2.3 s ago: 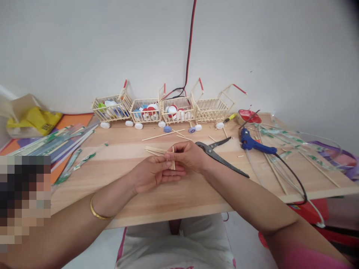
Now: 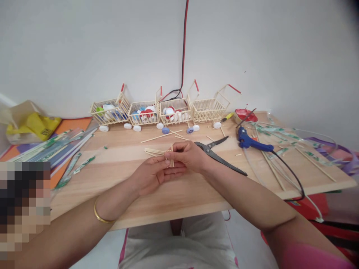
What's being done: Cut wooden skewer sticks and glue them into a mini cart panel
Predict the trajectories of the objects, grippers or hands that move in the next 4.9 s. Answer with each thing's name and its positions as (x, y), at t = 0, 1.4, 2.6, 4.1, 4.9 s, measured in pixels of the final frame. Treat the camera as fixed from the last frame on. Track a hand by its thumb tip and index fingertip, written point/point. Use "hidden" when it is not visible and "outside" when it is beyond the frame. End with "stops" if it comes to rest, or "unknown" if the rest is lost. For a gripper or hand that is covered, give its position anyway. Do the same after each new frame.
bundle of short wooden sticks: (170, 158) (162, 151) (161, 151) (164, 157) (166, 153)
black cutting pliers: (213, 151) (213, 151) (185, 152) (180, 158) (179, 155)
left hand: (173, 162)/(180, 160) (168, 157)/(171, 159) (164, 154)/(168, 158) (166, 158)/(170, 163) (166, 156)/(168, 163)
right hand: (166, 155)/(174, 160) (167, 171)/(163, 139) (195, 170)/(185, 147) (189, 171)/(190, 163) (185, 165)/(189, 161)

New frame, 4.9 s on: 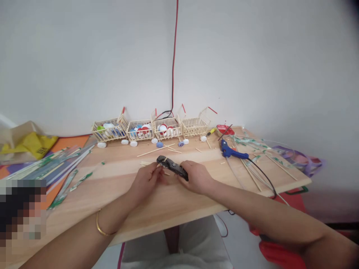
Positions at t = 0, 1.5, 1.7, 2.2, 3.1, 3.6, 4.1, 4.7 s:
bundle of short wooden sticks: (161, 165) (161, 165) (162, 168) (161, 168) (160, 167) (154, 162) (150, 160) (149, 160)
black cutting pliers: (172, 167) (172, 166) (173, 166) (174, 166) (199, 164) (195, 162) stops
left hand: (161, 168)/(163, 174) (163, 168)/(164, 176) (164, 170)/(165, 177) (163, 168)/(163, 177) (165, 172)/(167, 172) (159, 166)/(161, 165) (155, 162)/(158, 161) (155, 161)/(157, 163)
right hand: (178, 176)/(181, 172) (181, 173)/(183, 168) (180, 174)/(184, 167) (179, 173)/(182, 169) (199, 177)/(194, 152) (180, 149)/(182, 151) (159, 160)/(161, 159) (158, 167)/(155, 165)

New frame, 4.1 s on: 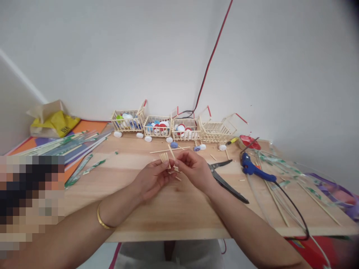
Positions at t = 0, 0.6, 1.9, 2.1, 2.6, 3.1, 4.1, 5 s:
bundle of short wooden sticks: (165, 159) (164, 159) (167, 160) (169, 161) (174, 168) stops
left hand: (170, 162)/(174, 162) (170, 162)/(172, 163) (173, 164)/(176, 164) (175, 165)/(177, 168) (180, 172)/(181, 175) (181, 175)/(182, 177) (180, 172)/(181, 175) (180, 171)/(182, 172)
right hand: (176, 161)/(177, 161) (173, 169)/(169, 165) (173, 170)/(173, 170) (173, 170)/(176, 168) (175, 169)/(176, 172) (174, 168)/(180, 173) (177, 170)/(174, 171) (178, 167)/(181, 170)

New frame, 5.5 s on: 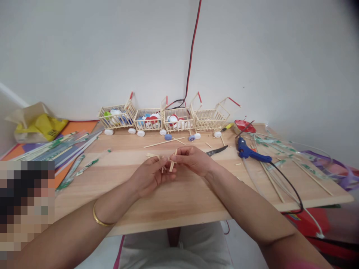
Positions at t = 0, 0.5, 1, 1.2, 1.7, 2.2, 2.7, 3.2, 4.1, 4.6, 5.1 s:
bundle of short wooden sticks: (169, 163) (169, 164) (163, 159) (163, 159) (164, 158) (158, 158) (158, 159) (156, 157) (152, 154) (153, 160) (156, 160)
black cutting pliers: (213, 155) (213, 155) (213, 155) (213, 155) (213, 155) (212, 163) (206, 162) (187, 137) (191, 139) (175, 153) (174, 156)
left hand: (170, 158)/(170, 163) (175, 167)/(172, 172) (169, 159)/(164, 165) (169, 160)/(165, 165) (169, 160)/(167, 165) (168, 159)/(163, 167) (164, 160)/(165, 166) (163, 156)/(165, 160) (160, 153)/(161, 157) (157, 156)/(162, 155) (155, 159)/(158, 164)
right hand: (173, 159)/(178, 162) (170, 161)/(176, 165) (168, 174)/(166, 149) (169, 170)/(166, 150) (168, 170)/(165, 150) (223, 179)/(212, 146) (218, 174)/(210, 160) (183, 154)/(180, 144) (184, 157)/(187, 144) (180, 169)/(179, 151) (179, 171)/(181, 158)

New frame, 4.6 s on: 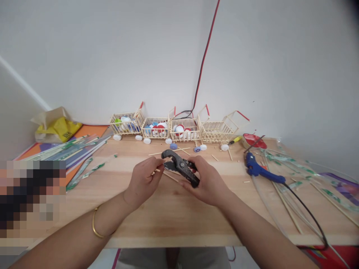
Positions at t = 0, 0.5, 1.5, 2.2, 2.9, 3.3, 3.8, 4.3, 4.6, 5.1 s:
bundle of short wooden sticks: (158, 170) (160, 170) (165, 173) (165, 175) (164, 171) (162, 169) (163, 170) (164, 168) (163, 169) (165, 174)
black cutting pliers: (181, 166) (179, 169) (181, 173) (182, 175) (179, 171) (179, 168) (180, 167) (212, 169) (212, 172) (214, 173)
left hand: (162, 166)/(166, 165) (160, 169)/(162, 175) (166, 172)/(167, 176) (169, 174)/(170, 177) (168, 170)/(170, 172) (166, 167)/(169, 170) (167, 169)/(168, 175) (170, 166)/(171, 169) (170, 171)/(173, 167) (170, 167)/(177, 168)
right hand: (184, 182)/(185, 162) (183, 184)/(186, 170) (186, 186)/(190, 179) (187, 187)/(192, 180) (186, 182)/(190, 176) (183, 179)/(189, 174) (187, 177)/(191, 172) (211, 184)/(220, 165) (209, 184)/(213, 158) (165, 190)/(159, 163)

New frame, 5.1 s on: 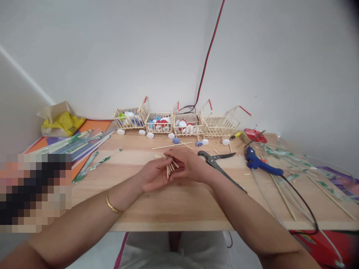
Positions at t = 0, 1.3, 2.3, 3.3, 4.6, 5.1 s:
bundle of short wooden sticks: (169, 166) (166, 159) (172, 166) (171, 163) (178, 163) (181, 162)
left hand: (174, 160)/(181, 160) (170, 153)/(176, 155) (178, 164)/(181, 164) (178, 167)/(183, 166) (182, 172)/(189, 168) (175, 157)/(188, 172)
right hand: (169, 180)/(163, 156) (171, 180)/(174, 175) (172, 185)/(166, 155) (172, 180)/(170, 158) (175, 164)/(173, 166) (179, 155)/(175, 159)

